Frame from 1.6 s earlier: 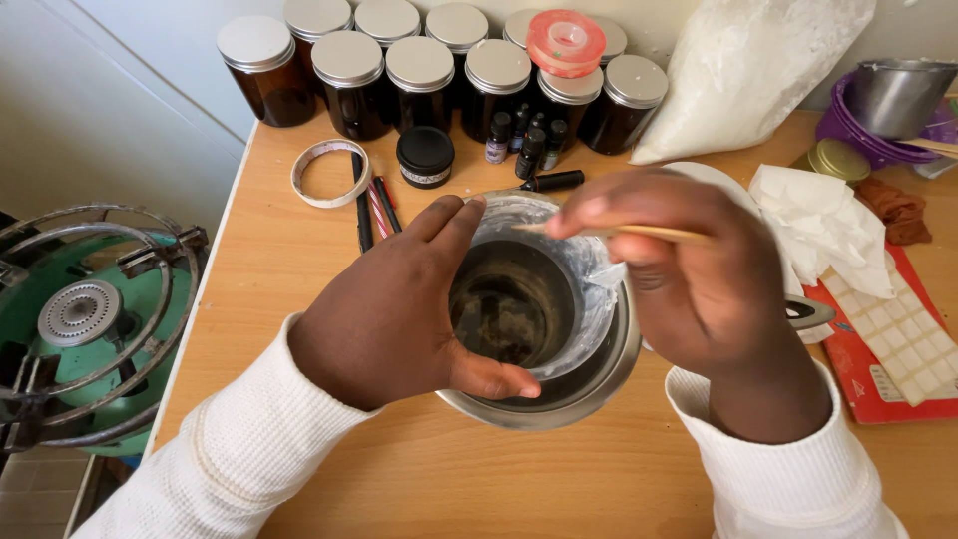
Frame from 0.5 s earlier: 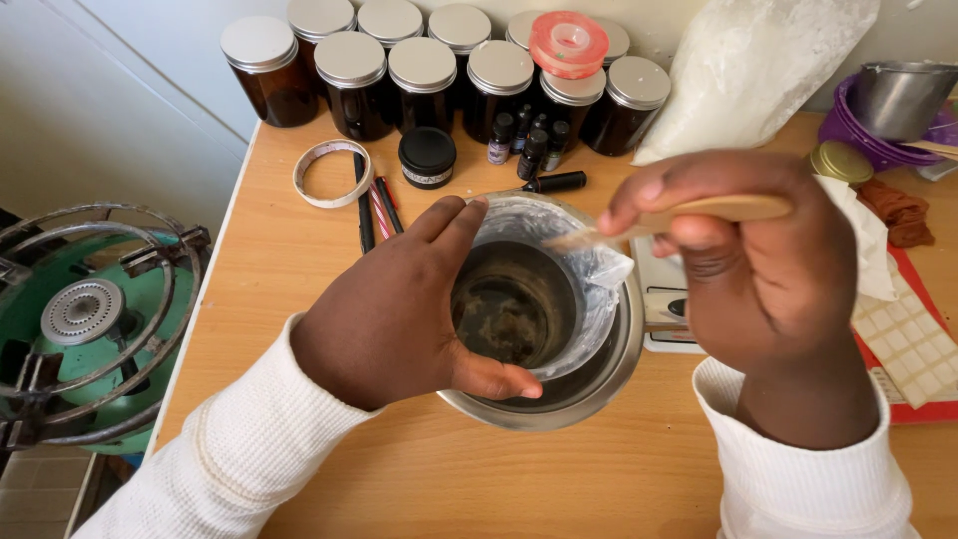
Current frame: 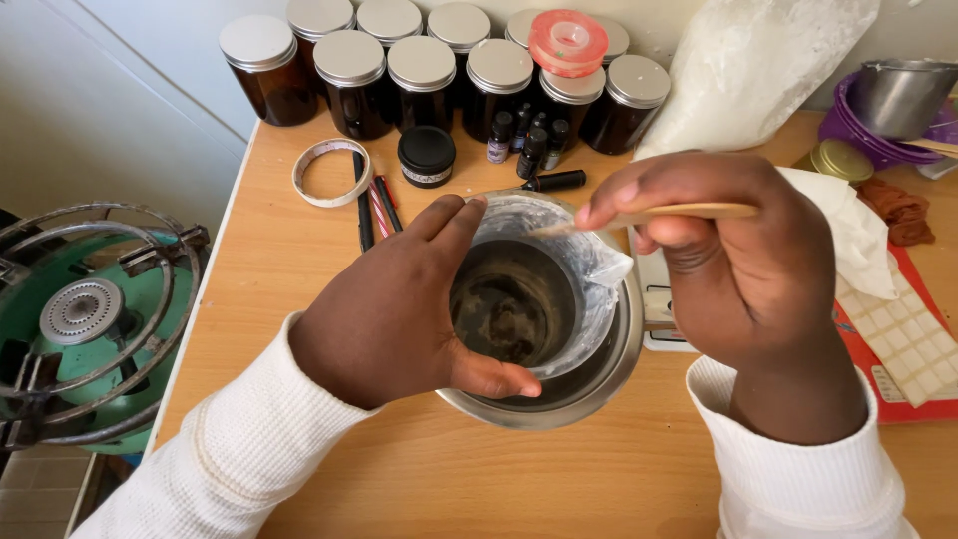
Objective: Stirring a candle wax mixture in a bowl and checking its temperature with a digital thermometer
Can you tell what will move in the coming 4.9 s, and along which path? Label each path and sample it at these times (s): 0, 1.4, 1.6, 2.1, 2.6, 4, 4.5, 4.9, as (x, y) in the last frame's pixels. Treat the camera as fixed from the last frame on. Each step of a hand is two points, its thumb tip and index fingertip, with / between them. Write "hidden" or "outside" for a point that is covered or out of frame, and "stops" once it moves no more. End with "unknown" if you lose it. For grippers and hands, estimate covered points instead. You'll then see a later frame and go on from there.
flat wooden stirring stick: (644, 217) (523, 247) (508, 282) (546, 263) (573, 208) (635, 222) (543, 241) (544, 241)
right hand: (668, 221)/(639, 205) (521, 239)/(512, 239) (512, 261)/(498, 256) (546, 221)/(572, 259) (585, 177)/(588, 203) (650, 173)/(645, 171) (542, 224)/(535, 223) (548, 219)/(538, 218)

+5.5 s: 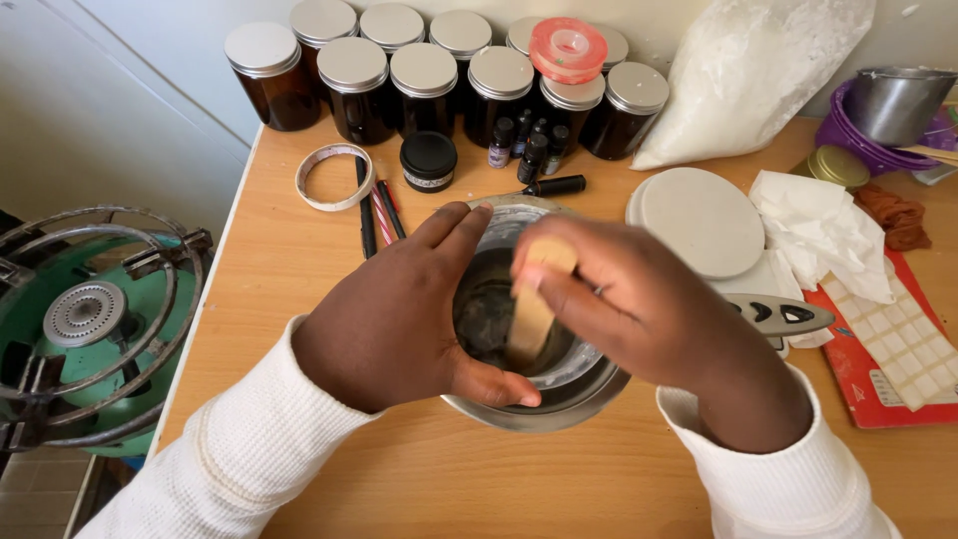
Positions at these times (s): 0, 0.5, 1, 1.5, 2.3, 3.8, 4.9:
flat wooden stirring stick: (537, 301) (548, 246) (510, 274) (514, 303) (586, 251) (561, 243) (543, 303)
clear plastic pouring cup of wax: (524, 299) (527, 300) (524, 303) (525, 304) (533, 279) (524, 295) (522, 296)
left hand: (530, 411)/(482, 202) (531, 409)/(486, 205) (531, 410)/(488, 205) (529, 409)/(483, 202) (534, 402)/(473, 171) (530, 401)/(482, 199) (528, 403)/(480, 198)
right hand: (536, 271)/(521, 278) (544, 232)/(537, 232) (514, 278)/(491, 279) (519, 307)/(491, 299) (626, 243)/(598, 214) (563, 213)/(553, 214) (543, 277)/(520, 290)

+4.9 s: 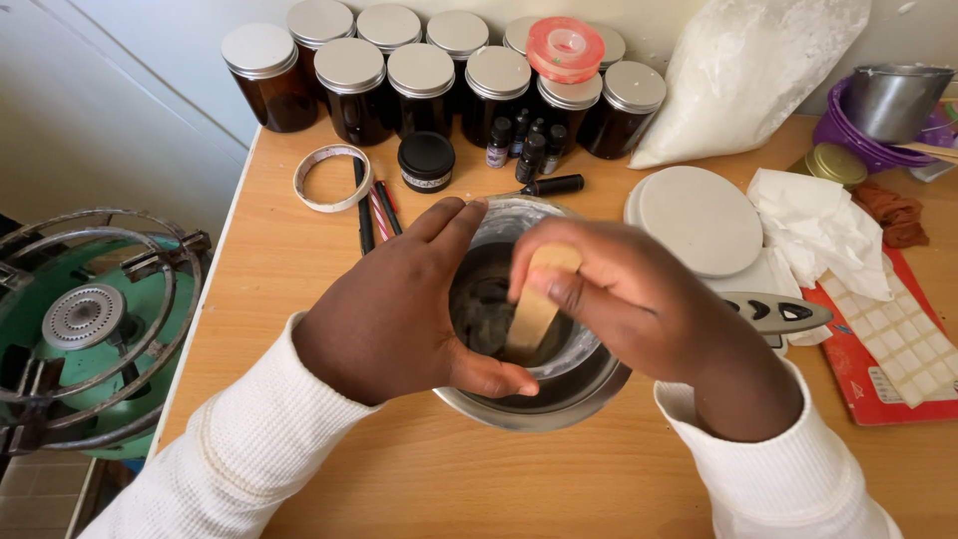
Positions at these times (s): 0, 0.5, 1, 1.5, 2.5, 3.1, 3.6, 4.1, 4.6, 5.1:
flat wooden stirring stick: (539, 301) (555, 260) (528, 251) (499, 290) (547, 294) (539, 246) (532, 248) (512, 271) (514, 282) (534, 291)
right hand: (539, 275)/(516, 288) (557, 230)/(540, 236) (523, 254)/(504, 247) (501, 292)/(473, 295) (540, 254)/(526, 271) (543, 230)/(521, 230) (531, 248)/(511, 246) (512, 275)/(479, 271) (515, 283)/(486, 284) (530, 277)/(502, 263)

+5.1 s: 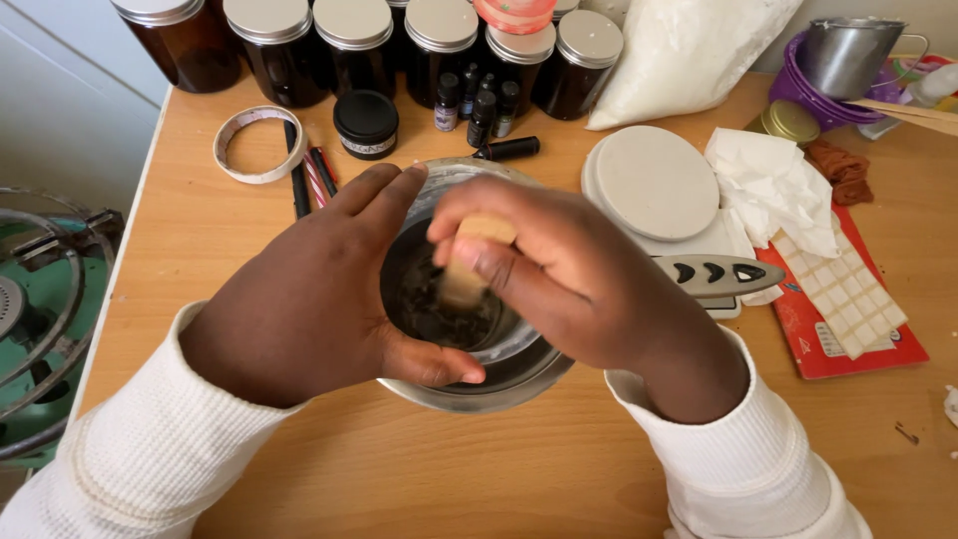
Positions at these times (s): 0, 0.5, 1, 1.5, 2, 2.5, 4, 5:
flat wooden stirring stick: (472, 262) (496, 253) (488, 204) (454, 232) (449, 265) (472, 279) (480, 206) (452, 276)
right hand: (464, 246)/(436, 231) (481, 212)/(474, 224) (479, 205)/(463, 204) (443, 239)/(423, 237) (440, 273)/(412, 280) (461, 263)/(445, 273) (470, 211)/(453, 225) (448, 288)/(432, 290)

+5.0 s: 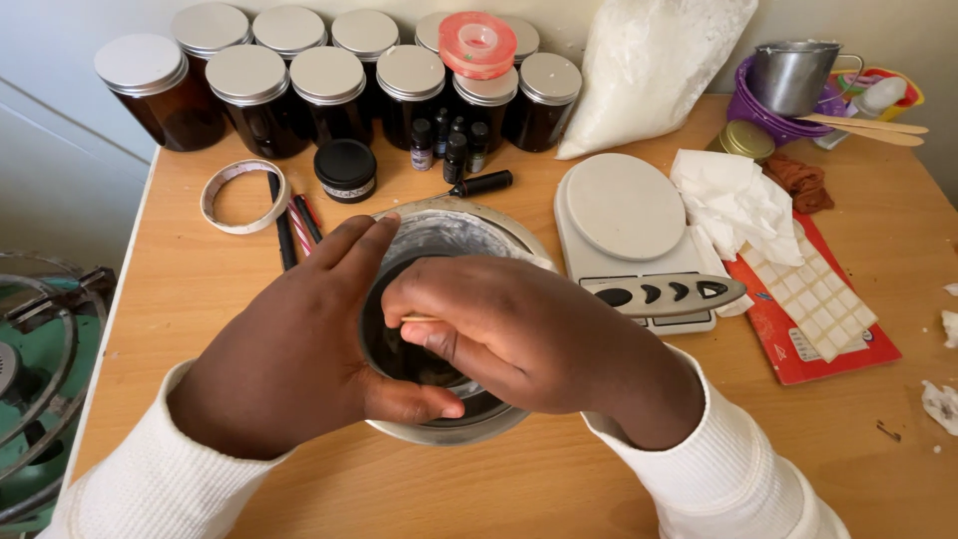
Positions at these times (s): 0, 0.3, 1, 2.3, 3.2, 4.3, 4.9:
flat wooden stirring stick: (419, 319) (424, 284) (458, 289) (438, 309) (558, 189) (508, 252) (523, 228)
right hand: (415, 331)/(403, 332) (419, 296)/(404, 287) (439, 274)/(437, 289) (433, 290)/(406, 313) (607, 110)/(596, 116) (553, 247)/(523, 243) (561, 197)/(556, 206)

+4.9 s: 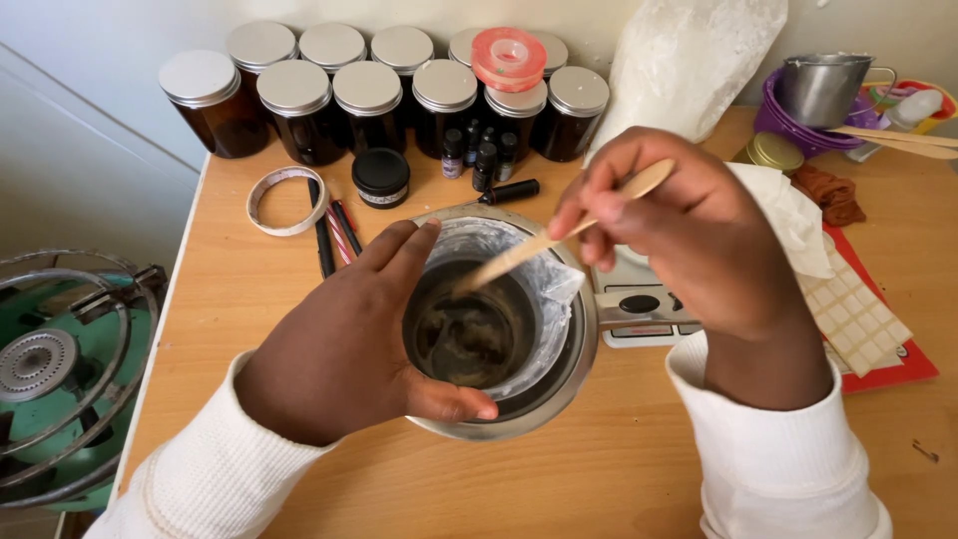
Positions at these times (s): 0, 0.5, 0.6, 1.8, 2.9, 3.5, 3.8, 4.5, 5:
flat wooden stirring stick: (561, 231) (575, 230) (579, 230) (645, 194) (596, 109) (575, 98) (565, 94) stops
right hand: (598, 202)/(592, 211) (619, 180)/(607, 187) (625, 180)/(612, 182) (813, 61)/(738, 97) (615, 60)/(619, 59) (604, 51)/(601, 68) (613, 30)/(613, 37) (509, 464)/(504, 480) outside

